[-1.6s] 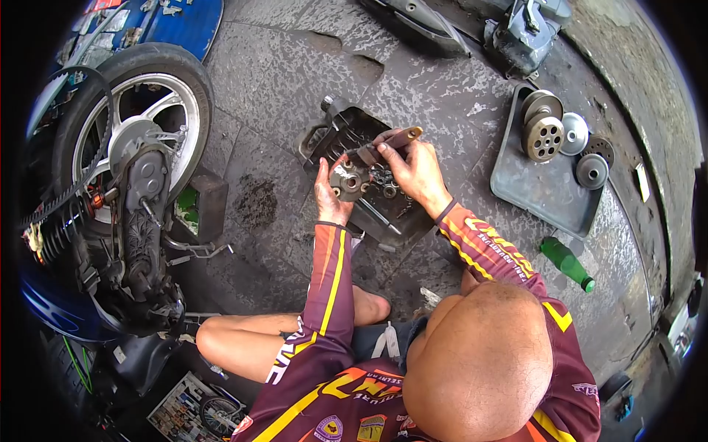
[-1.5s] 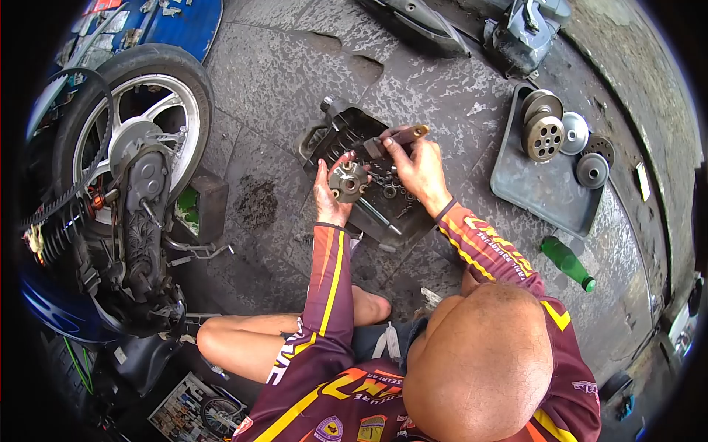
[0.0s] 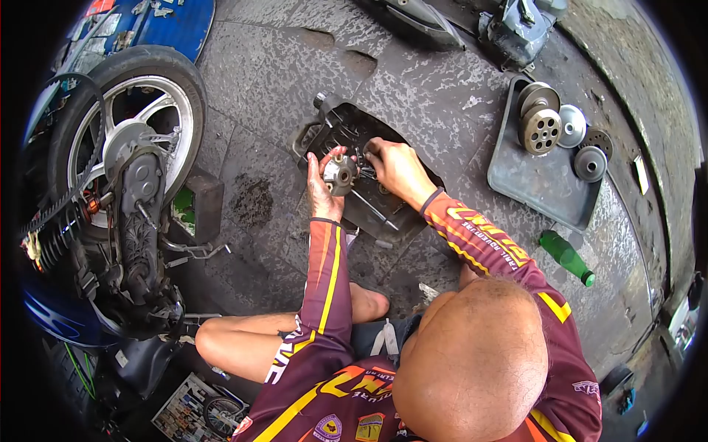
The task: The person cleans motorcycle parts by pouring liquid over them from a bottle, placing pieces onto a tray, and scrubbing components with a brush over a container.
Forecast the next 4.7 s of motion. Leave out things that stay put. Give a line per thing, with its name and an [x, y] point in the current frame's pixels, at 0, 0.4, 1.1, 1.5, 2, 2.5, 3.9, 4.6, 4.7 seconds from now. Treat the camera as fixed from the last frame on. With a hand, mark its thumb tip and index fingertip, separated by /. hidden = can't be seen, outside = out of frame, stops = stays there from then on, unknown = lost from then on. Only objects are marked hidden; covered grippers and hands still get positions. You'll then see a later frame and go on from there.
round metal variator ramp plate: [340, 175] [334, 175] [335, 178] [335, 182] [330, 178] [329, 177] [344, 182] [357, 179] [357, 178]
wooden-handled paint brush: [371, 151] [360, 173] [348, 178] [372, 157] [373, 162] [375, 159] [359, 158] [380, 156] [370, 162]
left hand: [306, 154]/[339, 148] [291, 164]/[329, 149] [294, 173]/[328, 158] [291, 179]/[324, 157] [288, 178]/[322, 152] [282, 179]/[313, 153] [309, 165]/[339, 156] [316, 158]/[350, 153] [317, 156]/[359, 146]
right hand: [373, 156]/[372, 146] [356, 181]/[354, 172] [342, 189]/[339, 180] [370, 164]/[371, 158] [370, 171]/[370, 166] [371, 170]/[371, 165] [359, 162]/[360, 160] [376, 160]/[375, 156] [365, 170]/[363, 165]

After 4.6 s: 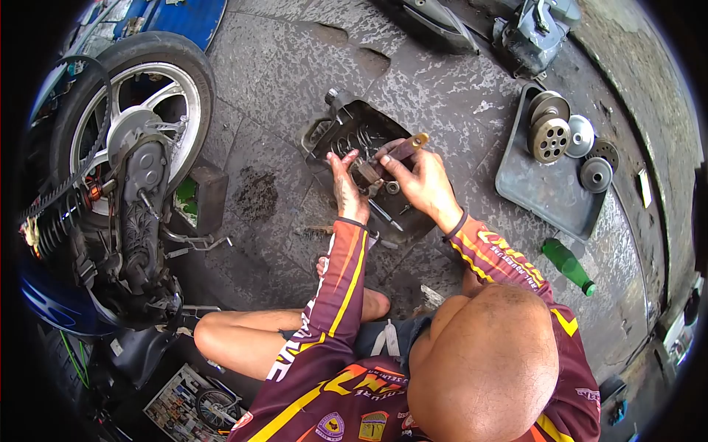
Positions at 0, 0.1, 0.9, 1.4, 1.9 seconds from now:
round metal variator ramp plate: [366, 178] [366, 177] [358, 177] [362, 172] [345, 173]
wooden-handled paint brush: [393, 156] [382, 162] [376, 168] [403, 145] [386, 153]
left hand: [326, 154]/[360, 152] [327, 152]/[370, 145] [321, 159]/[355, 148] [353, 156]/[356, 146] [317, 157]/[335, 150]
right hand: [388, 160]/[387, 156] [377, 170]/[374, 164] [378, 175]/[375, 164] [397, 147]/[395, 140] [390, 159]/[389, 152]

